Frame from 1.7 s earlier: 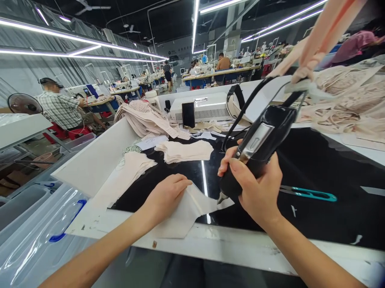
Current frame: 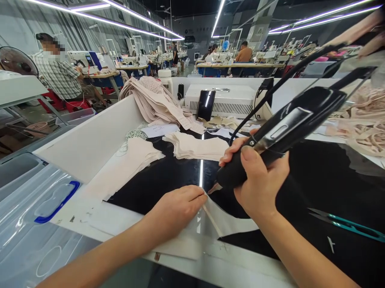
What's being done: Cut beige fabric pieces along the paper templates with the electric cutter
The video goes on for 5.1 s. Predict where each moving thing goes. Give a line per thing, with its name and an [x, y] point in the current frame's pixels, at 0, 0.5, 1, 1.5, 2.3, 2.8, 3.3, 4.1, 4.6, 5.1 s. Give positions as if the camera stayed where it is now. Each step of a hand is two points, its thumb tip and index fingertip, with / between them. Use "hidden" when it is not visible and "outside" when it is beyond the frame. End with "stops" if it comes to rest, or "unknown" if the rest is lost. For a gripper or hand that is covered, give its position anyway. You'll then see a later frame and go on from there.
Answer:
black electric cutter: [280, 134] [278, 136] [298, 141] [302, 144] [312, 152] [343, 154] outside [368, 167] [355, 164] [327, 157]
left hand: [197, 203]/[207, 199] [198, 202]/[206, 201] [197, 203]/[203, 203] [195, 201]/[203, 202] [205, 212]/[210, 213] [203, 211]/[208, 214] [216, 219]/[216, 221] [215, 223]/[222, 224] [214, 221]/[223, 222] [221, 223]/[225, 223]
right hand: [236, 143]/[248, 143] [232, 144]/[248, 140] [245, 152]/[258, 150] [248, 151]/[260, 148] [255, 160]/[263, 155] [275, 164]/[279, 157] [308, 188]/[318, 171] [277, 171]/[300, 169] [273, 170]/[293, 162] [259, 165]/[277, 155]

